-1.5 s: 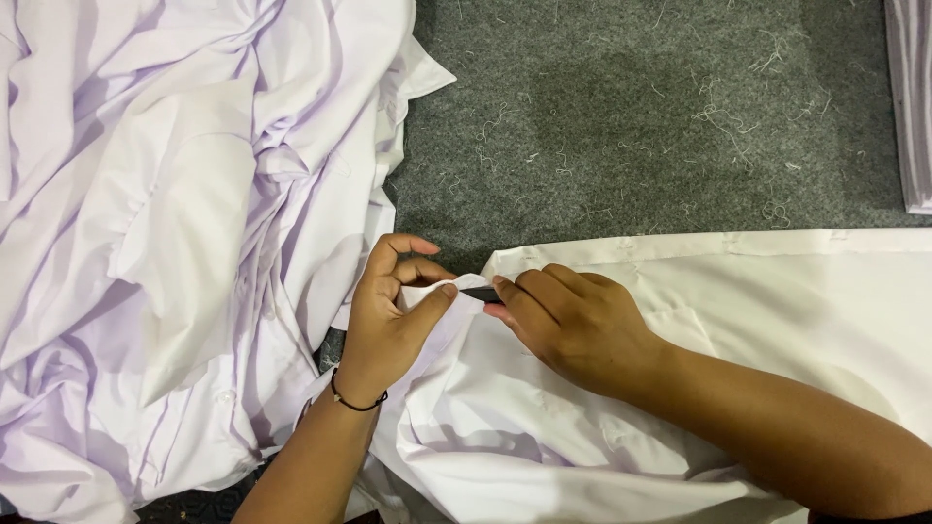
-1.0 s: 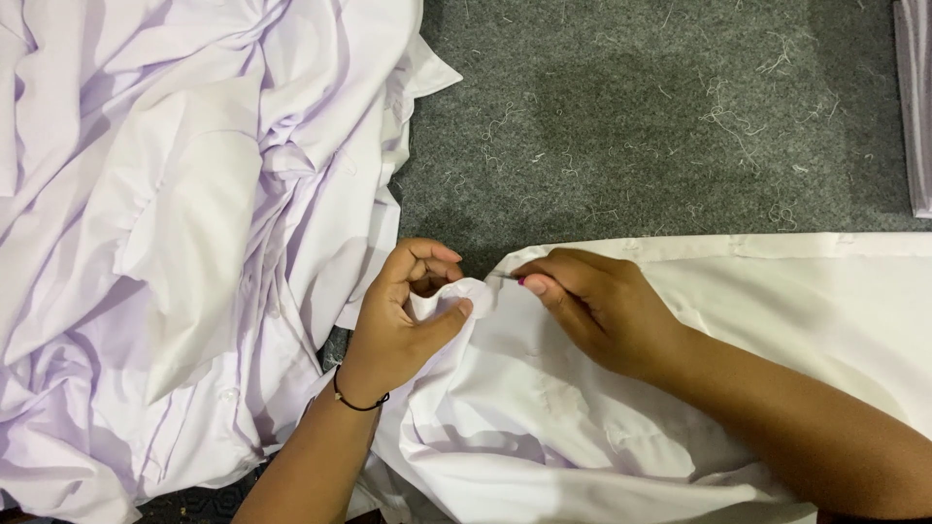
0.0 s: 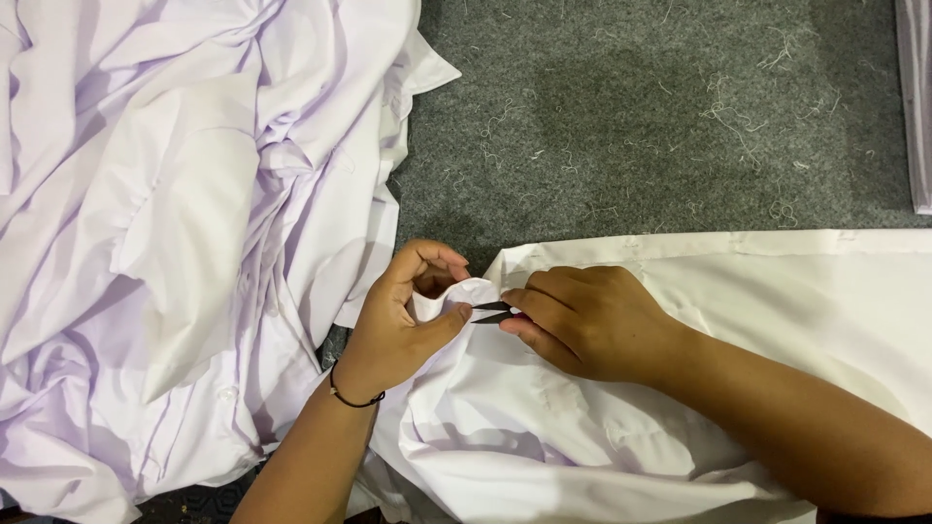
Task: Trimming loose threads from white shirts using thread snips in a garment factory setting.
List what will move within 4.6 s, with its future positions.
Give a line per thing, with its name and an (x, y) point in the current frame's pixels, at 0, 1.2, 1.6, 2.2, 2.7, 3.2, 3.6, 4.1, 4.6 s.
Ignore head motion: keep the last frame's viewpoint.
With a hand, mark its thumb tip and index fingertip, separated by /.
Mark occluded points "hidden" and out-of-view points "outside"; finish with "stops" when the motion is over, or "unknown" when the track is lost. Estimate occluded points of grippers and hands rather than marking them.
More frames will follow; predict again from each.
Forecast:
white shirt with chest pocket: (619, 415) (617, 412) (619, 413) (647, 398) (690, 368) (696, 358) (694, 356) (738, 358) (756, 357)
black and pink thread snips: (504, 311) (496, 295) (500, 295) (587, 232) (696, 161) (732, 183) (736, 190) (784, 194) (805, 192)
left hand: (470, 305)/(460, 266) (469, 299)/(455, 263) (469, 297)/(455, 261) (457, 262)/(467, 270) (463, 263)/(475, 254) (642, 248)/(646, 216) (609, 260)/(605, 247) (665, 260)/(666, 247) (681, 255)/(687, 254)
right hand: (508, 318)/(507, 298) (513, 299)/(503, 282) (513, 297)/(506, 285) (560, 235)/(558, 208) (713, 154)/(695, 170) (745, 176)/(735, 206) (749, 184)/(735, 208) (807, 190)/(777, 195) (827, 185)/(793, 191)

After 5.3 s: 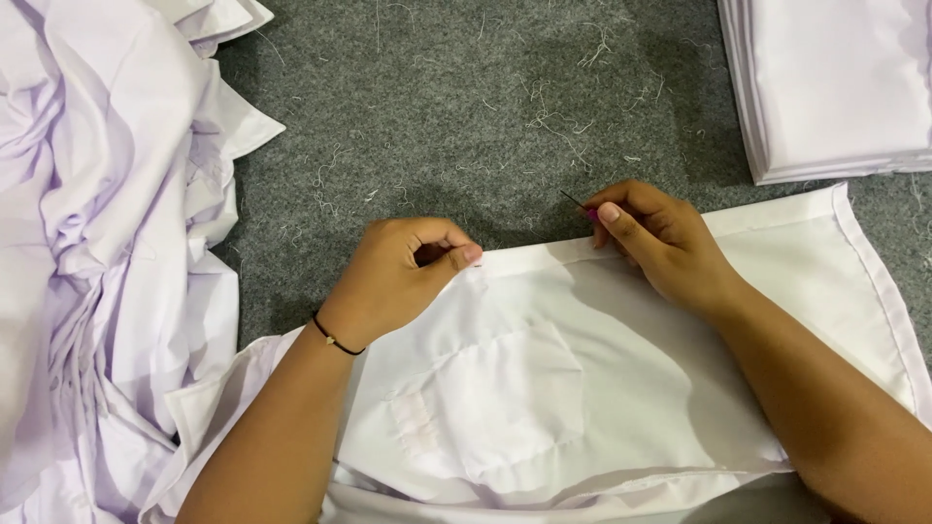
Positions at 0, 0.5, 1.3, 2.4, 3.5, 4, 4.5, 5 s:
white shirt with chest pocket: (556, 390) (552, 389) (583, 387) stops
black and pink thread snips: (591, 213) (598, 204) (632, 206) (648, 281) (643, 276) (638, 275) (651, 287) (658, 293)
left hand: (470, 248)/(471, 262) (485, 240)/(496, 224) (585, 280)/(588, 255) (602, 257)/(619, 236) (607, 239)/(629, 234) (608, 240)/(626, 232) (610, 244)/(627, 232) (620, 269)/(631, 235)
right hand: (605, 207)/(582, 213) (623, 199)/(595, 211) (649, 197)/(620, 216) (671, 261)/(650, 306) (666, 258)/(635, 292) (667, 265)/(634, 292) (664, 260)/(628, 294) (665, 264)/(625, 301)

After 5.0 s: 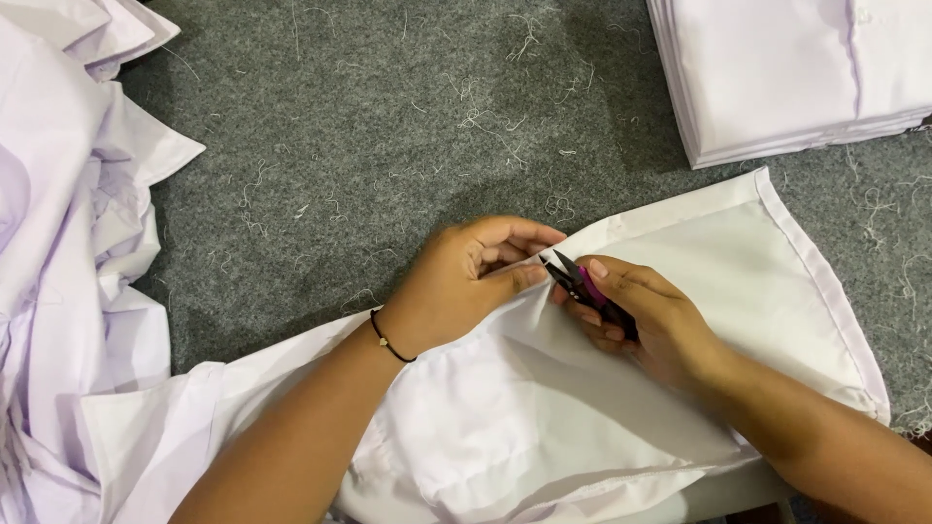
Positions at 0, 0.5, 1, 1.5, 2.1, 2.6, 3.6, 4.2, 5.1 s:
black and pink thread snips: (588, 293) (606, 277) (573, 273) (582, 276) (582, 275) (584, 266) (582, 264) (573, 250) (555, 244)
left hand: (547, 271)/(558, 235) (540, 294)/(553, 260) (532, 279)/(544, 237) (533, 263)/(540, 237) (530, 249)/(531, 242) (511, 234)/(515, 237) (502, 225)/(508, 225) (510, 263)/(515, 218) (509, 259)/(515, 202)
right hand: (591, 263)/(558, 303) (614, 248)/(577, 280) (593, 265)/(560, 268) (576, 274)/(564, 261) (582, 273)/(564, 262) (585, 260)/(567, 257) (581, 254)/(563, 255) (551, 266)/(551, 231) (538, 253)/(540, 232)

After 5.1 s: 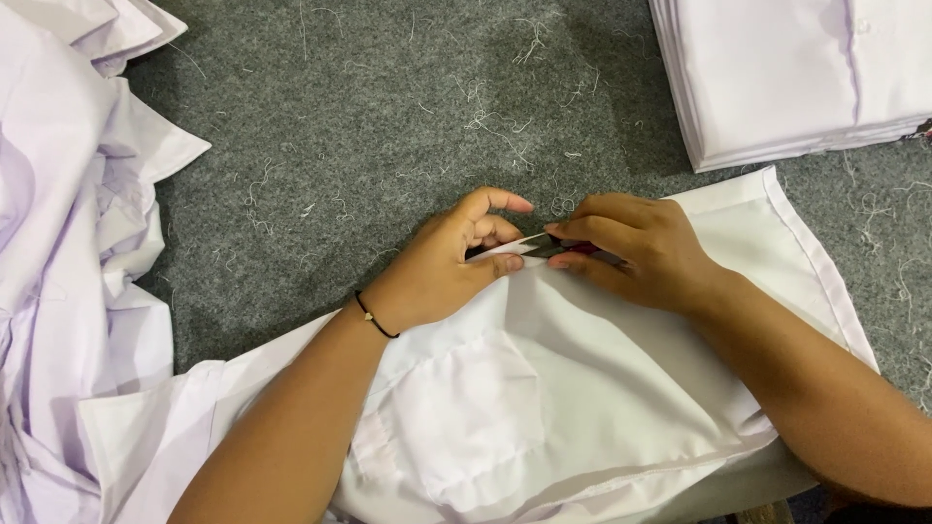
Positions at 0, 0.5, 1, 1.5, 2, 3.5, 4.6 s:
black and pink thread snips: (568, 246) (568, 249) (569, 249) (588, 232) (573, 248) (617, 219) (583, 260)
left hand: (521, 260)/(528, 204) (520, 261)/(527, 205) (520, 261)/(528, 204) (524, 267)/(531, 209) (522, 260)/(533, 197) (533, 250)/(546, 212) (534, 266)/(548, 248)
right hand: (550, 255)/(553, 234) (551, 255)/(554, 238) (554, 253)/(560, 239) (566, 240)/(571, 216) (557, 252)/(561, 233) (594, 214)/(587, 195) (586, 261)/(581, 250)

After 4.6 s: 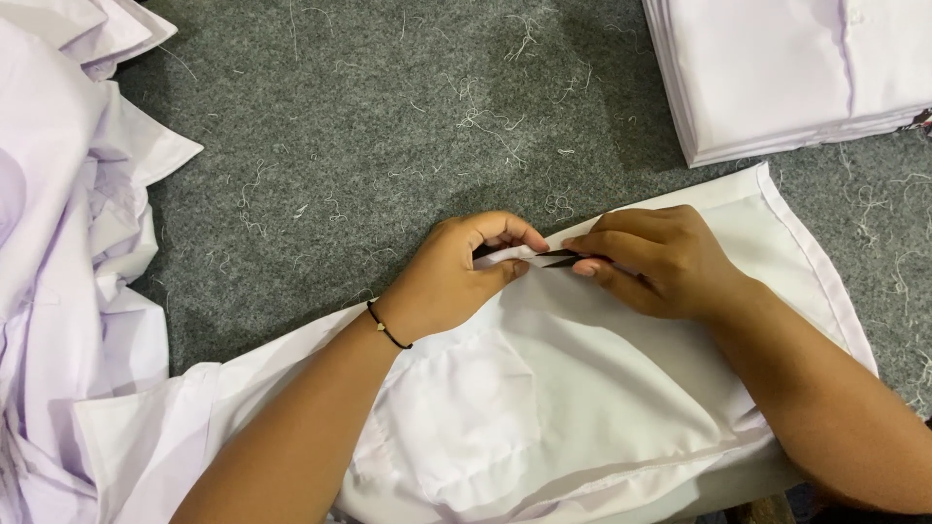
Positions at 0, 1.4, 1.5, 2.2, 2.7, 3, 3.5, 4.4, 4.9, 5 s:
white shirt with chest pocket: (510, 390) (509, 392) (508, 392) (509, 393) (509, 394) (510, 394) (511, 395) (525, 379) (545, 377) (551, 380)
black and pink thread snips: (574, 258) (560, 255) (559, 255) (585, 254) (569, 257) (567, 257) (568, 255) (669, 146) (693, 145) (692, 159)
left hand: (525, 264)/(540, 247) (526, 255)/(541, 235) (524, 249)/(540, 235) (519, 241)/(536, 232) (521, 245)/(537, 233) (520, 250)/(533, 228) (517, 241)/(525, 213) (554, 254)/(562, 219) (631, 215)/(635, 197) (635, 213)/(645, 191)
right hand: (577, 259)/(572, 248) (575, 244)/(574, 254) (578, 246)/(574, 256) (565, 254)/(562, 241) (564, 260)/(573, 243) (559, 260)/(572, 245) (566, 254)/(574, 241) (691, 134)/(669, 155) (716, 132)/(692, 161) (715, 143)/(690, 172)

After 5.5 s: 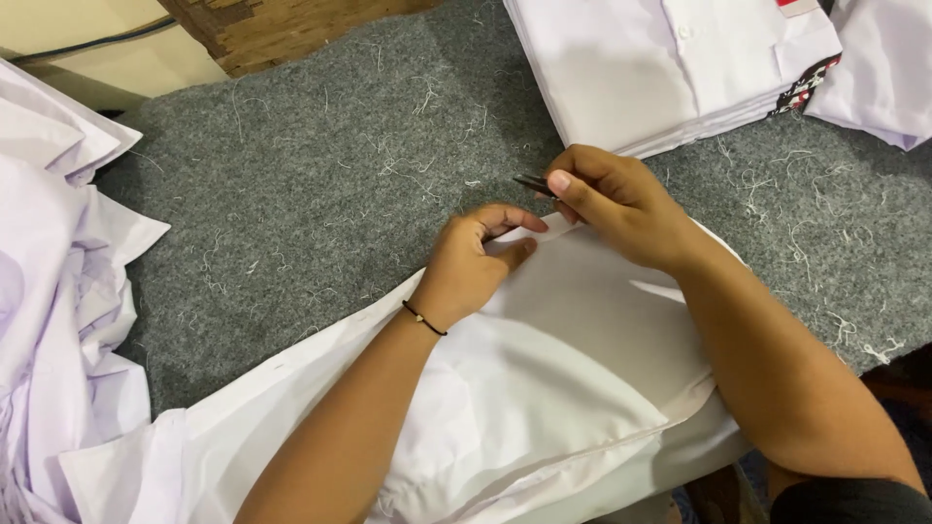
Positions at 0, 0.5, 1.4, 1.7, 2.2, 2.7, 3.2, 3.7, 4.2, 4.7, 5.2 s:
black and pink thread snips: (542, 186) (565, 250) (561, 248) (565, 248) (572, 251) (579, 258) (583, 257) (588, 260) (583, 261) (581, 261) (610, 222)
left hand: (539, 243)/(546, 223) (540, 251)/(542, 234) (538, 253)/(544, 230) (538, 252)/(545, 226) (551, 252)/(551, 216) (548, 259)/(538, 190) (547, 260)/(544, 197) (550, 261)/(550, 197) (548, 260)/(547, 204) (545, 257)/(545, 216) (531, 247)/(536, 215)
right hand: (557, 173)/(549, 199) (583, 249)/(583, 265) (581, 241)/(577, 263) (581, 236)/(575, 262) (585, 235)/(569, 272) (573, 238)/(578, 274) (581, 233)/(577, 272) (585, 241)/(579, 277) (583, 241)/(577, 279) (582, 245)/(570, 278) (568, 250)/(584, 209)

